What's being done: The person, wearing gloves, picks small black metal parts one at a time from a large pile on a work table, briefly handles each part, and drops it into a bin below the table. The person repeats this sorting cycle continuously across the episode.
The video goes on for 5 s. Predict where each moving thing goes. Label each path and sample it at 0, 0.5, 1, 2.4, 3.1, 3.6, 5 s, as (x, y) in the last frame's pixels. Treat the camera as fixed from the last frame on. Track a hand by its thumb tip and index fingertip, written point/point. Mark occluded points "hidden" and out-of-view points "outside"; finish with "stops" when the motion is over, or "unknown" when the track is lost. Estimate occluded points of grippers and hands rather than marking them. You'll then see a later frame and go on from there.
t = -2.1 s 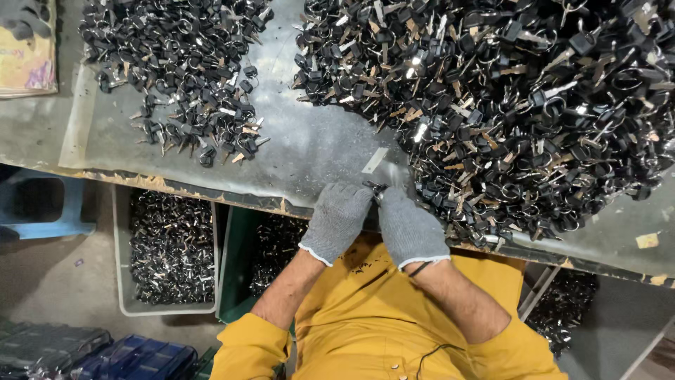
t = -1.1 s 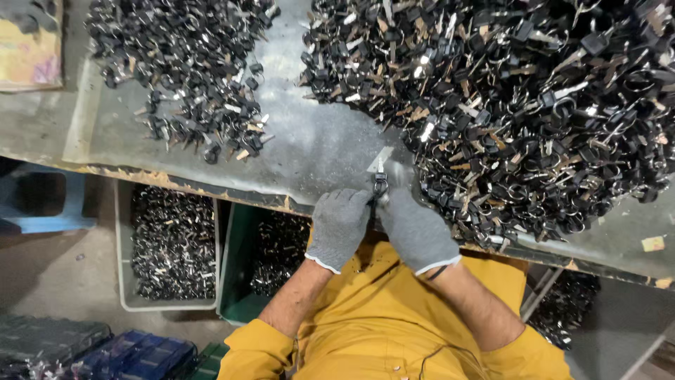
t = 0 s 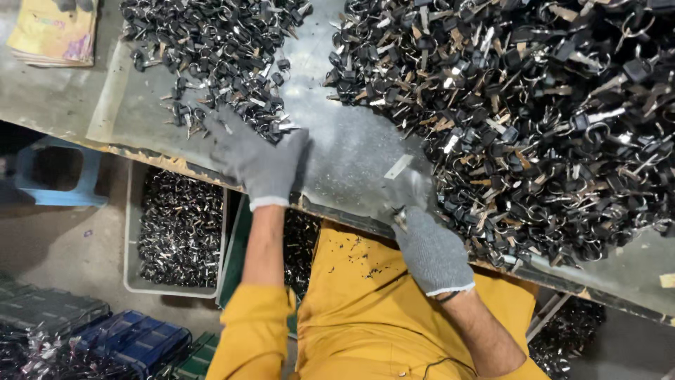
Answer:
smaller pile of black-headed keys: (214, 55) (211, 2) (211, 25) stops
left hand: (302, 135)/(217, 110) (282, 27)/outside (193, 61)/(171, 103) (392, 198)/(393, 183) (383, 204)/(391, 193) (385, 201)/(390, 195) (382, 207)/(387, 196)
right hand: (396, 231)/(411, 224) (396, 227)/(410, 223) (399, 230)/(412, 226) (405, 223)/(416, 212) (397, 218)/(409, 215) (403, 209)/(423, 174) (401, 224)/(416, 215)

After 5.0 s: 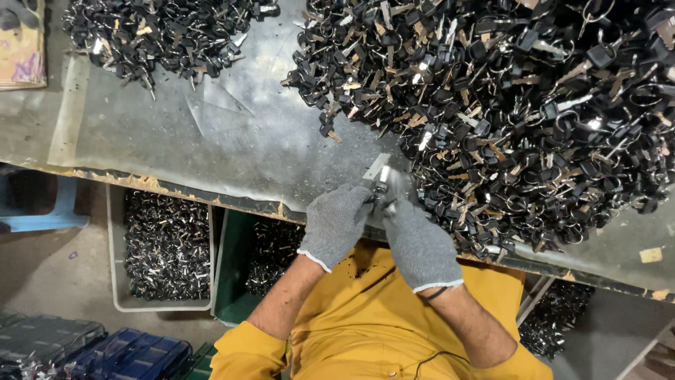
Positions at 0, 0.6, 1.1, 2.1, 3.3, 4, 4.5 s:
bunch of black-headed keys on a ring: (328, 126) (328, 126) (328, 126) (328, 126) (368, 193) stops
small metal hand tool: (390, 208) hidden hidden hidden (387, 211) (378, 202) hidden
left hand: (365, 207)/(369, 195) (367, 202)/(373, 192) (363, 202)/(369, 195) (368, 215)/(362, 215) (369, 204)/(357, 190) (366, 205)/(366, 198) (367, 203)/(364, 199)
right hand: (386, 221)/(401, 211) (381, 214)/(387, 207) (383, 207)/(391, 201) (387, 218)/(397, 220) (387, 226)/(404, 176) (373, 211)/(386, 210) (381, 217)/(395, 214)

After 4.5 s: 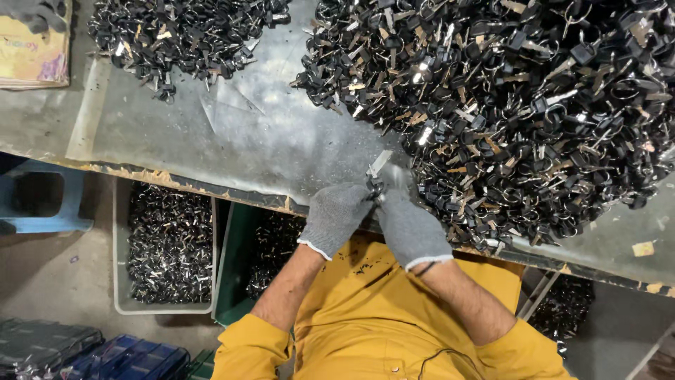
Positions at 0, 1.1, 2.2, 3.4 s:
right hand: (383, 214)/(396, 211) (373, 215)/(388, 207) (382, 198)/(389, 194) (386, 215)/(398, 211)

